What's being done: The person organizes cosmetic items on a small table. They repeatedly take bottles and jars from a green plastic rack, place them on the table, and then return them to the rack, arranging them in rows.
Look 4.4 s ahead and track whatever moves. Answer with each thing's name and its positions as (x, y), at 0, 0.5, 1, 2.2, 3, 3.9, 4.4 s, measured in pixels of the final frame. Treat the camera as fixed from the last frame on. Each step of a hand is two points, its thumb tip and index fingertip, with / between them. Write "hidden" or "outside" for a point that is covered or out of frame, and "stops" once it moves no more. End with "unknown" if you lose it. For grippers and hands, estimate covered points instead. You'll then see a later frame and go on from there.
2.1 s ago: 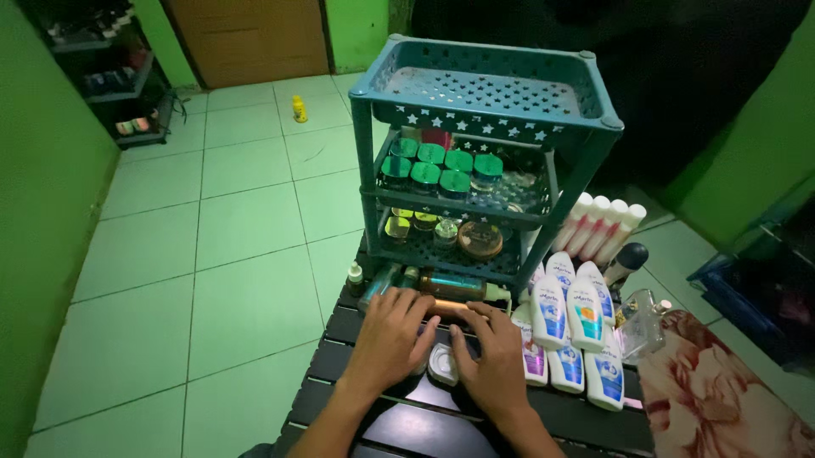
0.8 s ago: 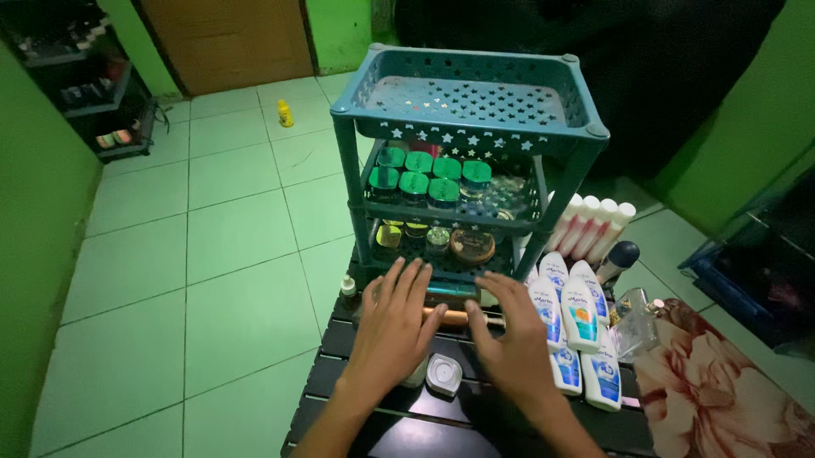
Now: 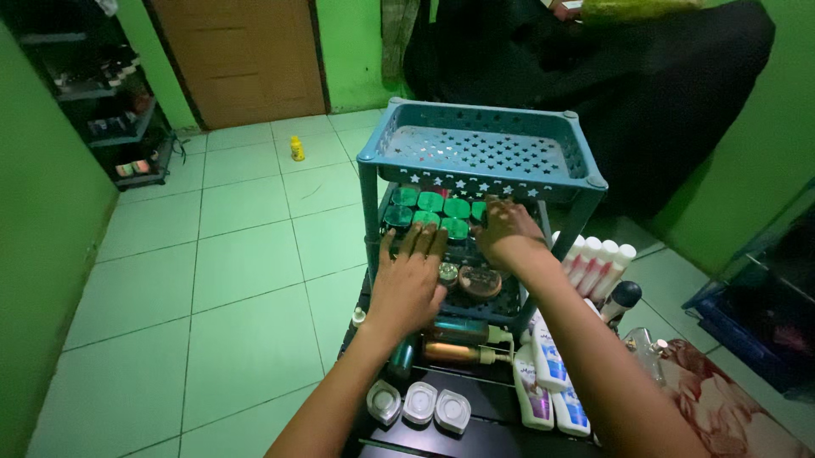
small square clear jar with white base: (419, 402) (419, 402) (419, 402) (419, 402) hidden (424, 385) (426, 382)
small square clear jar with white base: (452, 411) (452, 411) (452, 411) (452, 411) (452, 411) (451, 390) (456, 386)
small clear jar with green lid: (481, 211) (484, 207) (486, 271) (499, 422) (506, 431) stops
left hand: (440, 287)/(441, 230) (440, 292)/(441, 230) (443, 295)/(438, 237) (504, 452)/(506, 402) (469, 448)/(481, 390) (423, 411)/(421, 383) (393, 430)/(386, 397)
right hand: (471, 227)/(490, 202) (479, 220)/(501, 200) (492, 299)/(499, 248) (547, 415)/(532, 397) (524, 441)/(529, 421) (455, 413)/(459, 381) (495, 437)/(504, 398)

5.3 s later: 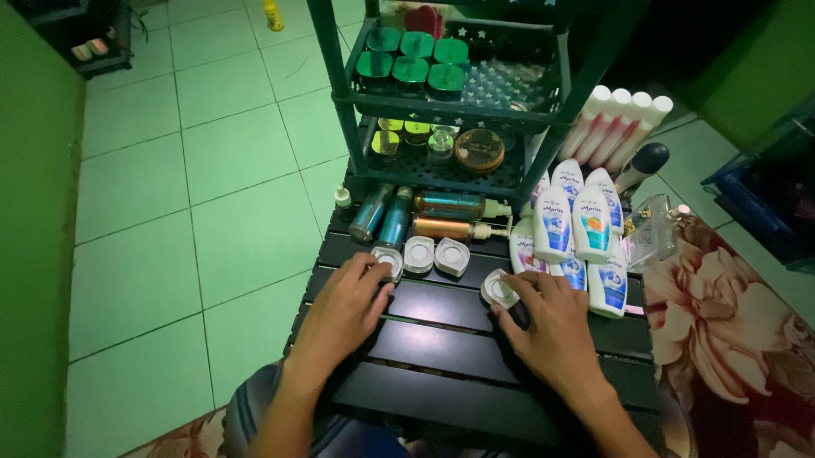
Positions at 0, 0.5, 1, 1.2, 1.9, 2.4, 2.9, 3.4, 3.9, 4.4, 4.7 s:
small clear jar with green lid: (499, 290) (497, 295) (497, 295) (497, 295) (497, 295) (497, 295) (498, 294) (499, 293) (500, 292) (505, 299) (512, 311)
small clear jar with yellow lid: (385, 145) (385, 145) (385, 145) (385, 145) (384, 140) (391, 139) (383, 203) (414, 233) (454, 262) (479, 274) (489, 274)
left hand: (389, 289)/(388, 268) (446, 291)/(444, 255) (427, 242)/(415, 198) (408, 224)/(392, 179) (388, 212)/(366, 165) (379, 207)/(361, 169) (368, 197)/(394, 187) (409, 236)/(423, 214) (470, 281)/(460, 236) (494, 294)/(481, 252) (502, 294)/(489, 254)
right hand: (497, 312)/(507, 278) (481, 292)/(491, 257) (454, 236)/(462, 204) (431, 206)/(442, 175) (374, 157)/(397, 131) (381, 157)/(404, 132) (392, 229)/(423, 196) (422, 261)/(430, 208) (488, 296)/(503, 247) (501, 323)/(515, 279) (509, 338)/(522, 294)

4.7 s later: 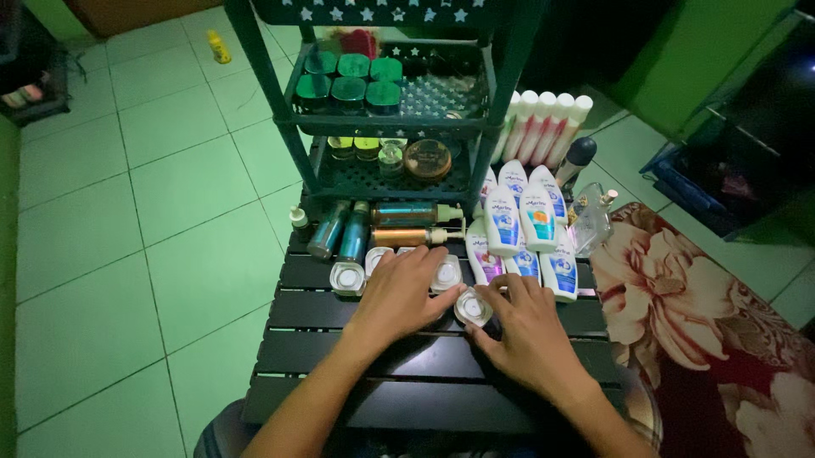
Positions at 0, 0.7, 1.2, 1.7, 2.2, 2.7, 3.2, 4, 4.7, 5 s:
small clear jar with green lid: (382, 98) (382, 98) (382, 98) (382, 98) (382, 98) (382, 98) (382, 98) (394, 89) (373, 206) (337, 244)
left hand: (460, 291)/(444, 255) (452, 288)/(445, 252) (445, 291)/(443, 275) (432, 279)/(425, 255) (403, 257)/(381, 213) (377, 210)/(345, 154) (379, 161)/(351, 101) (372, 160)/(353, 106) (387, 236)/(360, 171) (362, 264)/(334, 218)
right hand: (472, 333)/(480, 289) (477, 326)/(490, 294) (464, 319)/(477, 290) (447, 286)/(457, 254) (417, 257)/(426, 225) (403, 156)/(416, 123) (380, 106)/(402, 62) (390, 114)/(411, 80) (402, 194)/(394, 189) (384, 233)/(372, 242)

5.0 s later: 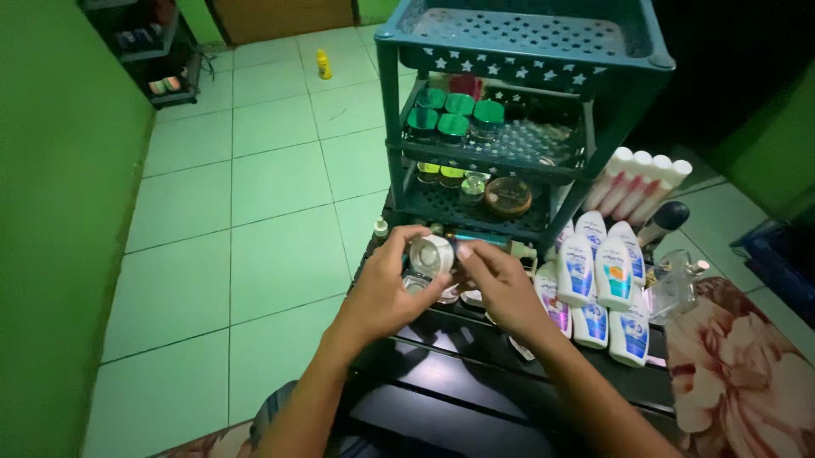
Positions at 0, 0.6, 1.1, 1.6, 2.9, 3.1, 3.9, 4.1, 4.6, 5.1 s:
small clear jar with green lid: (430, 256) (396, 288) (398, 305) (412, 315) (396, 324) (407, 324) stops
left hand: (447, 277)/(427, 231) (407, 308)/(405, 262) (411, 325)/(402, 283) (421, 339)/(407, 294) (413, 351)/(388, 310) (411, 332)/(384, 292) (466, 255)/(451, 224) (465, 261)/(449, 228) (443, 256)/(433, 227) (434, 259)/(423, 229)
right hand: (465, 253)/(450, 258) (456, 275)/(449, 272) (459, 285)/(455, 284) (456, 290)/(455, 286) (447, 307)/(446, 297) (451, 304)/(451, 295) (532, 260)/(529, 255) (515, 267)/(517, 255) (472, 295)/(479, 278) (404, 344)/(422, 314)

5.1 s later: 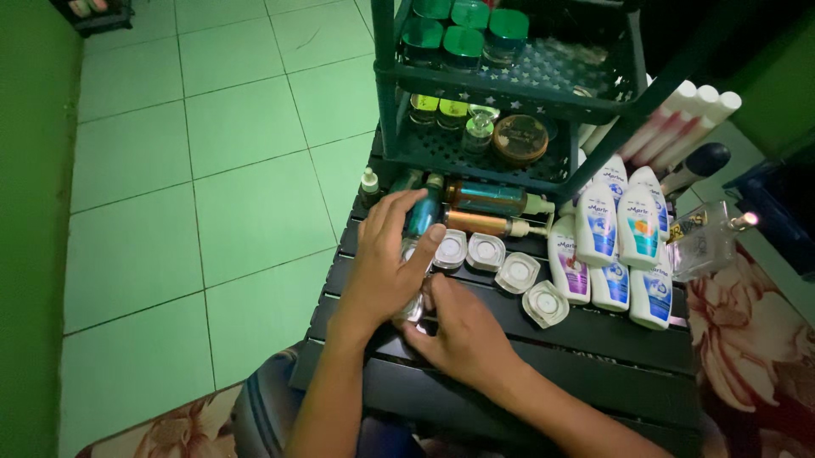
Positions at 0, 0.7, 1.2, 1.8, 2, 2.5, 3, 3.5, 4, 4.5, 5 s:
small clear jar with green lid: (413, 307) (454, 287) (453, 281) stops
small clear jar with green lid: (506, 33) (506, 33) (506, 33) (506, 33) (506, 33) (506, 33) (506, 33) (506, 33) (506, 33) (504, 30) (521, 44)
left hand: (439, 232)/(423, 194) (441, 234)/(424, 198) (444, 239)/(429, 205) (416, 259)/(442, 225) (419, 262)/(442, 228) (441, 260)/(456, 223) (467, 261)/(461, 218) (491, 190)/(468, 130) (497, 126)/(470, 65) (464, 141)/(439, 84) (476, 169)/(451, 111)
right hand: (403, 327)/(423, 293) (454, 310)/(462, 278) (480, 305)/(465, 270) (478, 296)/(486, 268) (483, 293)/(490, 266) (525, 266)/(527, 245) (533, 249)/(544, 221) (547, 147)/(562, 111) (500, 57)/outside (489, 45)/outside (502, 77)/(537, 8)

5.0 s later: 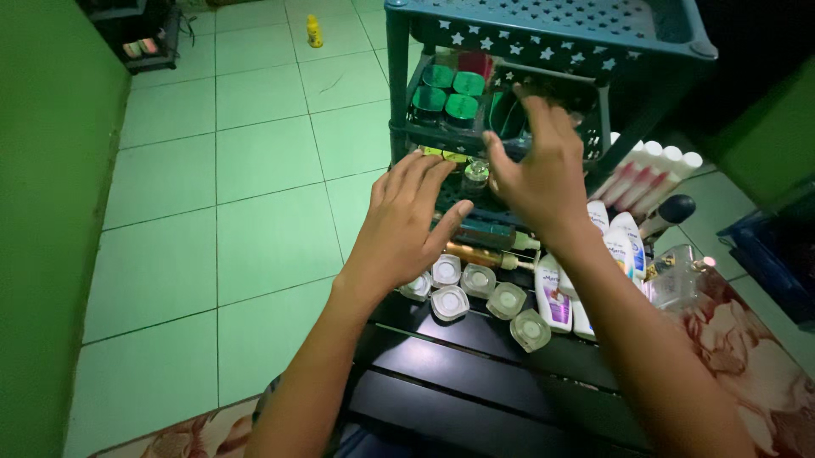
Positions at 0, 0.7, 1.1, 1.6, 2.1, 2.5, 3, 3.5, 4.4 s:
small clear jar with green lid: (530, 329) (530, 329) (530, 329) (530, 329) (530, 329) (520, 326) stops
small clear jar with green lid: (504, 114) (505, 288) (489, 324) (486, 327) (488, 317) stops
left hand: (467, 208)/(449, 162) (510, 317)/(509, 258) (499, 350)/(493, 296) (489, 358)/(490, 316) (492, 342)/(486, 308) (494, 338)/(485, 303) (491, 335)/(484, 301) (447, 278)/(453, 258) (456, 278)/(455, 250)
right hand: (490, 138)/(517, 90) (530, 293)/(518, 273) (520, 321)/(522, 294) (523, 319)/(521, 302) (523, 311)/(523, 298) (531, 319)/(515, 292) (536, 314)/(518, 284) (549, 286)/(538, 268) (506, 290)/(509, 272)

